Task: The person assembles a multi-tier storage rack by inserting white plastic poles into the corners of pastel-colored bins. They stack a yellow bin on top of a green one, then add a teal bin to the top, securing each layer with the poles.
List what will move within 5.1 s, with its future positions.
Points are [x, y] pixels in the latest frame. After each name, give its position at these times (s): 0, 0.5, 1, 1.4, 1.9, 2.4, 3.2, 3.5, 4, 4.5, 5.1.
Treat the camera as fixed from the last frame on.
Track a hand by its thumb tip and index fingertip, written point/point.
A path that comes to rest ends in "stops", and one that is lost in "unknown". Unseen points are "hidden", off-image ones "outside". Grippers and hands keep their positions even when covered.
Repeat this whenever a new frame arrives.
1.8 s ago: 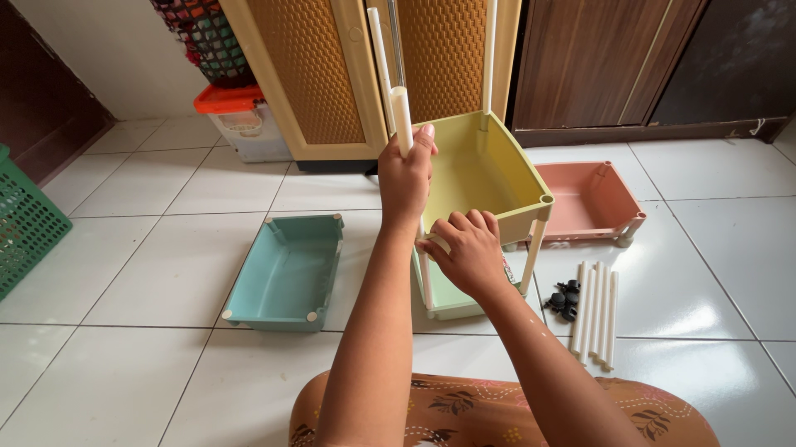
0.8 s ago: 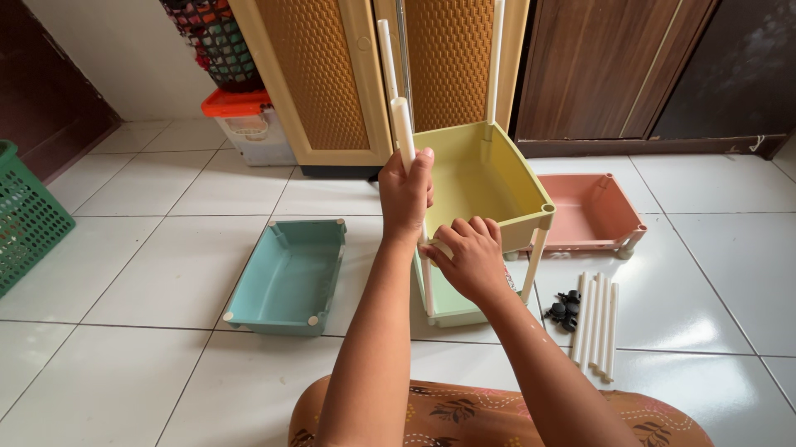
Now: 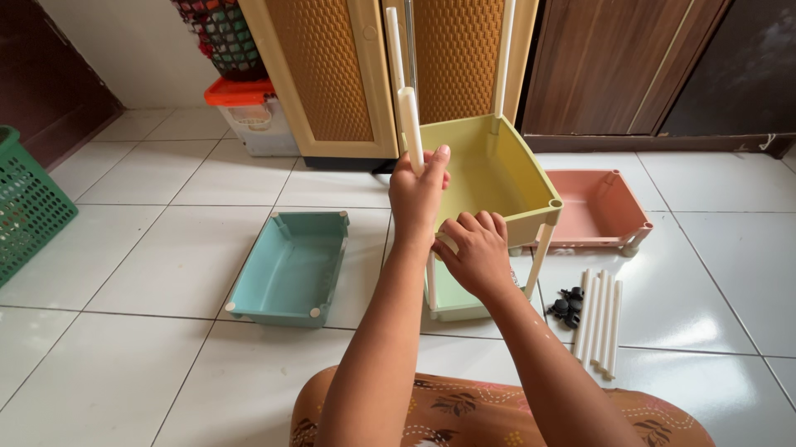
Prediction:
left hand: [440, 147]/[439, 164] [438, 153]/[433, 186] [444, 160]/[436, 188] [447, 163]/[426, 192] [445, 153]/[439, 182] [429, 107]/[432, 141] [441, 121]/[418, 152] [435, 121]/[424, 148] [450, 146]/[434, 191] [430, 138]/[436, 179] [429, 146]/[418, 153]
right hand: [435, 244]/[448, 237] [432, 241]/[448, 236] [430, 242]/[448, 236] [430, 241]/[448, 236] [428, 242]/[448, 237] [428, 242]/[446, 237] [426, 243]/[446, 239] [426, 242]/[446, 239] [427, 245]/[445, 237] [430, 246]/[445, 238] [443, 247]/[451, 214]

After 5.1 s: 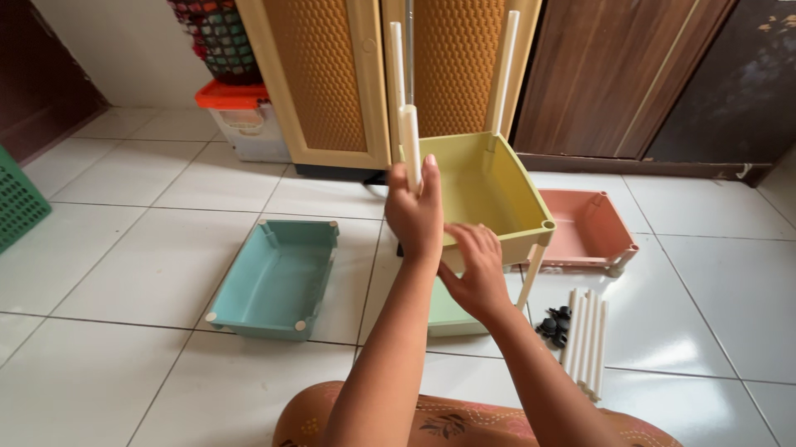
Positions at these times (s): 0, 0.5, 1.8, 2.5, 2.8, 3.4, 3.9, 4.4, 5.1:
yellow and green bin rack: [478, 216] [480, 224] [480, 224] [467, 217] [460, 218] stops
white plastic pole: [413, 171] [388, 173] stops
white plastic pole: hidden hidden [637, 329] [666, 170] [584, 142] [557, 146] [542, 142] [556, 144] [540, 149]
left hand: [429, 161]/[417, 167] [610, 283]/[628, 267] [618, 293]/[629, 279] [505, 238]/[518, 228] stops
right hand: [437, 263]/[447, 229] [622, 301]/[650, 285] [614, 354]/[639, 363] [597, 214]/[606, 191] [538, 196]/[557, 167] [525, 207]/[547, 180] [519, 203]/[536, 188] [525, 206]/[534, 193] [518, 216]/[531, 197]

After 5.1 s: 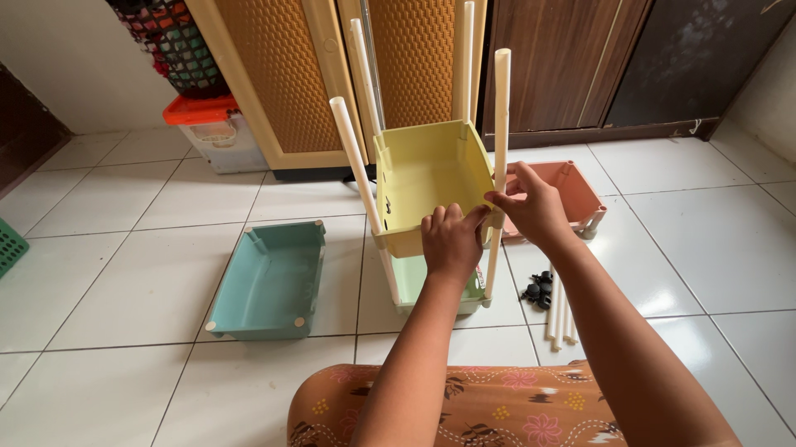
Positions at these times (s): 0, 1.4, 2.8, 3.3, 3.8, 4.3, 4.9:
white plastic pole: [501, 130] [510, 135] [510, 142] stops
left hand: [479, 219]/[485, 210] [483, 219]/[487, 211] [477, 199]/[470, 216] [483, 207]/[472, 227] [483, 202]/[471, 226] stops
right hand: [488, 195]/[498, 176] [493, 139]/[499, 142] [488, 138]/[496, 161] [487, 153]/[509, 169] [491, 146]/[506, 168] [494, 154]/[489, 174] [493, 157]/[496, 186]

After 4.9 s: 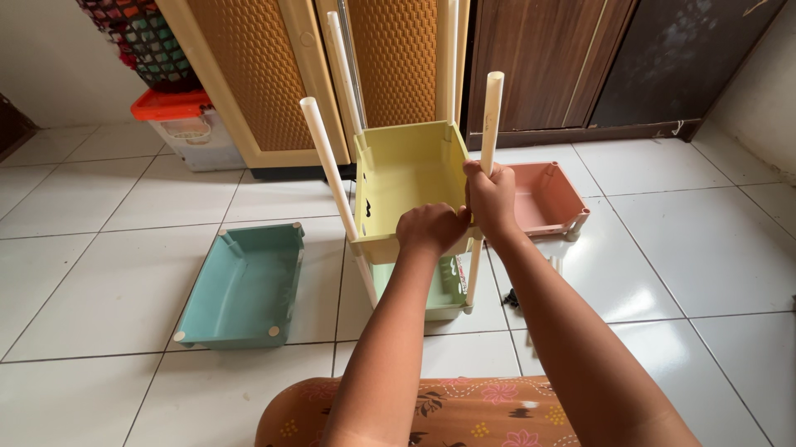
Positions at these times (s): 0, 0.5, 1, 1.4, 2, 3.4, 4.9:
left hand: [464, 207]/[450, 233] [463, 208]/[449, 232] [462, 207]/[450, 231] [460, 202]/[451, 223] [331, 127]/[305, 127] [344, 142]/[349, 169] [354, 146]/[354, 186]

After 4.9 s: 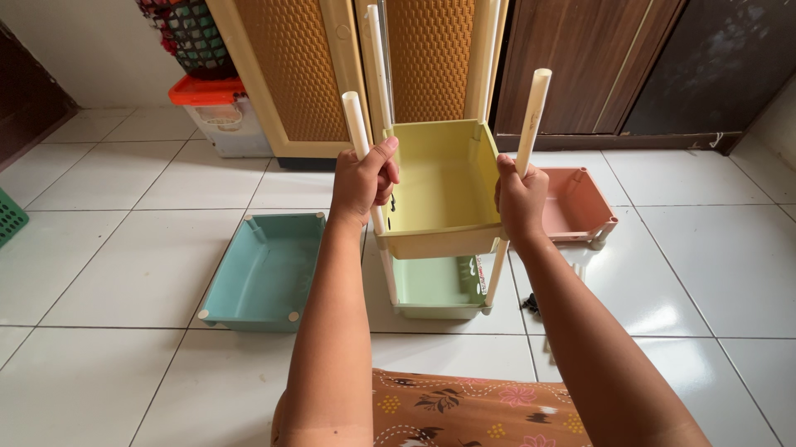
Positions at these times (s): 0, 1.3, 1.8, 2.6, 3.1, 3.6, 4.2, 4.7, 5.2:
white plastic pole: [364, 163] [364, 163] [362, 171] [347, 178] stops
white plastic pole: [525, 144] [528, 143] [528, 152] [491, 230] [491, 230] [491, 230] [491, 230] [543, 158] [531, 169]
teal plastic bin: [265, 271] [265, 271] [265, 271] [265, 271] [272, 281] [275, 293] stops
left hand: [392, 138]/[389, 178] [390, 140]/[386, 178] [407, 175]/[387, 174] [309, 273]/[312, 287] [324, 313]/[320, 315] [323, 315]/[323, 312] [443, 259]/[454, 235] [583, 156]/[563, 146] [555, 161]/[549, 190]
right hand: [503, 156]/[500, 184] [499, 162]/[514, 188] [495, 167]/[543, 156] [329, 310]/[315, 285] [335, 333]/[329, 304] [337, 331]/[324, 305] [574, 161]/[577, 146] [485, 283]/[489, 275] [477, 287]/[483, 295]

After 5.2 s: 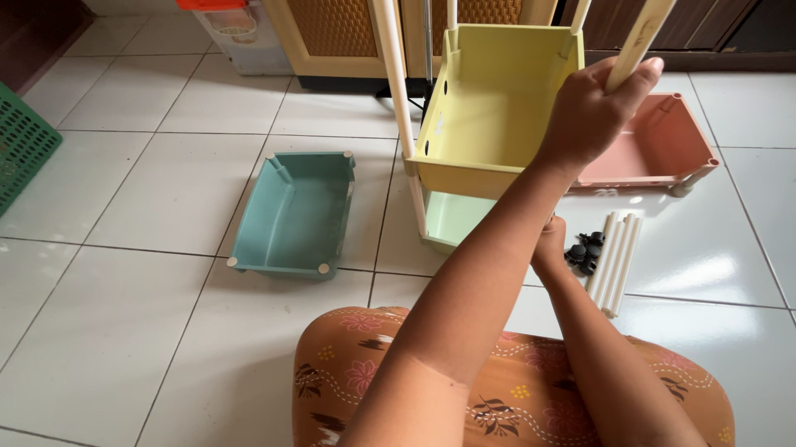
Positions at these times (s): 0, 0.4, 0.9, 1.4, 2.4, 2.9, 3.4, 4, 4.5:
yellow and green bin rack: [498, 134] [483, 138] [487, 142] [514, 139] [513, 136] [496, 144] stops
white plastic pole: [394, 68] [394, 68] [394, 68] [394, 68] [482, 95] [520, 103] [681, 68] [687, 55] [680, 54]
white plastic pole: [618, 77] [576, 79] [530, 85] [666, 69] [674, 49] [685, 46] stops
left hand: [656, 65]/[637, 107] [603, 88]/[591, 122] [496, 173]/[474, 169] [463, 189]/[445, 159] [517, 88]/[499, 135] [544, 87]/[546, 109] [383, 113]/[338, 107] [389, 101]/[388, 109] [391, 131]/[364, 99]
right hand: [516, 221]/[521, 230] [488, 238]/[492, 239] [495, 214]/[529, 181] [622, 142]/[615, 140] [681, 22]/[705, 68] [607, 159]/[632, 127] [603, 154]/[605, 138] [598, 144]/[611, 111] [602, 130]/[607, 130]

